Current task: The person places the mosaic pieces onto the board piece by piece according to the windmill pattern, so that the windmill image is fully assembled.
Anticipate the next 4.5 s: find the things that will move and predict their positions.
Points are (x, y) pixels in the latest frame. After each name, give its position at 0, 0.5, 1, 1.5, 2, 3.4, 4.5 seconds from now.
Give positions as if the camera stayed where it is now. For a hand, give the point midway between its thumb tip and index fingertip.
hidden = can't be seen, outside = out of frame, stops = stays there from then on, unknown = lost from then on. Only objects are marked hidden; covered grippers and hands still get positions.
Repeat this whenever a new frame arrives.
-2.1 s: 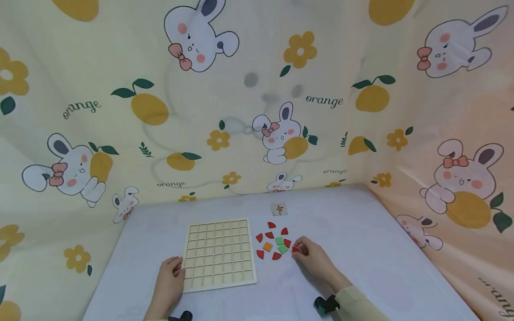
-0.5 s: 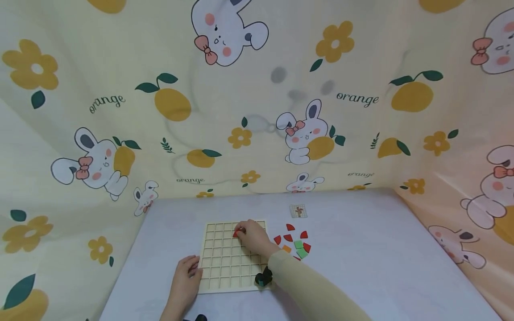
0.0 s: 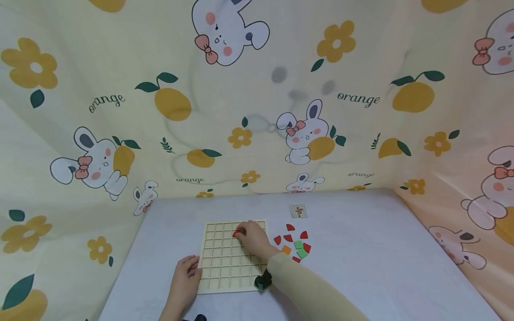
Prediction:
red quarter-circle mosaic piece: (288, 237) (288, 237) (288, 237) (288, 237) (288, 237) (288, 236) (254, 237)
right hand: (241, 233) (241, 235) (265, 228) (292, 233) (292, 238) (292, 238) (260, 236)

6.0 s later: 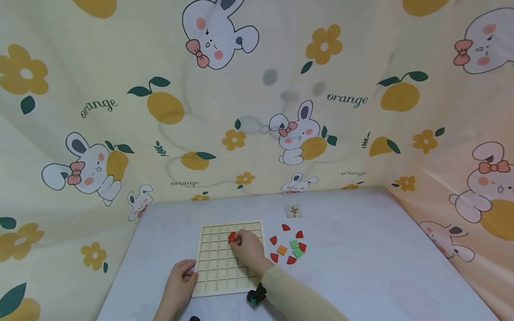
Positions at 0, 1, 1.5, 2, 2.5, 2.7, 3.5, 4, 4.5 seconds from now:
right hand: (237, 243) (240, 241) (269, 232) (293, 232) (305, 233) stops

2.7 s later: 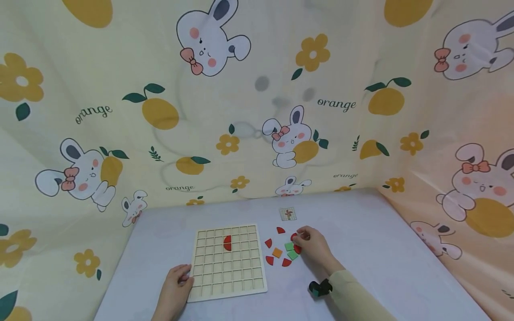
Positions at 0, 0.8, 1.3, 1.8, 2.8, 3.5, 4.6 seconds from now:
red quarter-circle mosaic piece: (295, 237) (294, 237) (295, 237) (296, 237) (282, 234) (255, 240) (237, 246)
right hand: (300, 236) (298, 236) (299, 236) (301, 237) (288, 234) (262, 239) (243, 244)

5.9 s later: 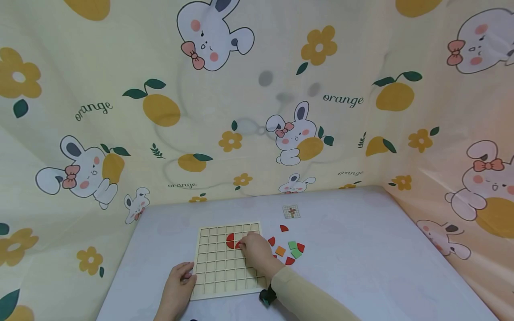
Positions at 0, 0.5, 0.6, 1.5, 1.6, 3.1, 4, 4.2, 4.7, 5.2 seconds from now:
right hand: (244, 248) (246, 245) (246, 244) (280, 227) (284, 225) (287, 229) stops

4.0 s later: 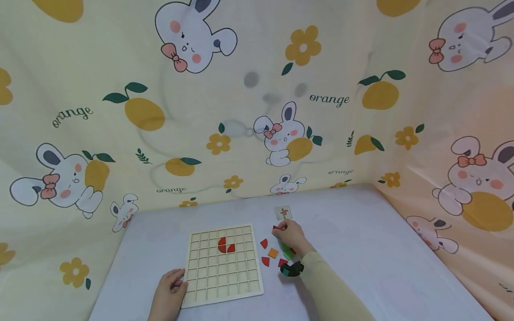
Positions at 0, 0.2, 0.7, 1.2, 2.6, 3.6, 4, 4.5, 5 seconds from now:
red quarter-circle mosaic piece: (275, 228) (275, 228) (275, 228) (274, 228) (248, 235) (239, 245) stops
right hand: (280, 231) (280, 231) (279, 231) (279, 231) (252, 236) (242, 246) stops

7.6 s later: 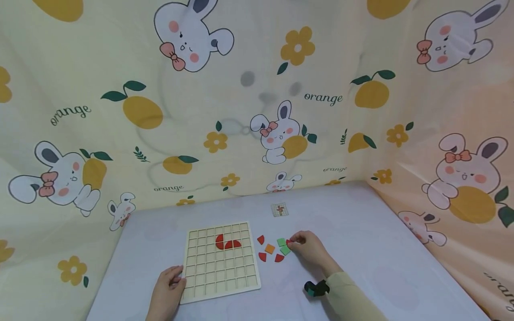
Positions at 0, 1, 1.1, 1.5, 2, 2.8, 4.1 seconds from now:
red quarter-circle mosaic piece: (290, 243) (290, 242) (290, 242) (292, 242) (291, 241) (259, 237) (209, 253)
right hand: (293, 243) (295, 244) (295, 244) (297, 244) (296, 244) (265, 239) (215, 255)

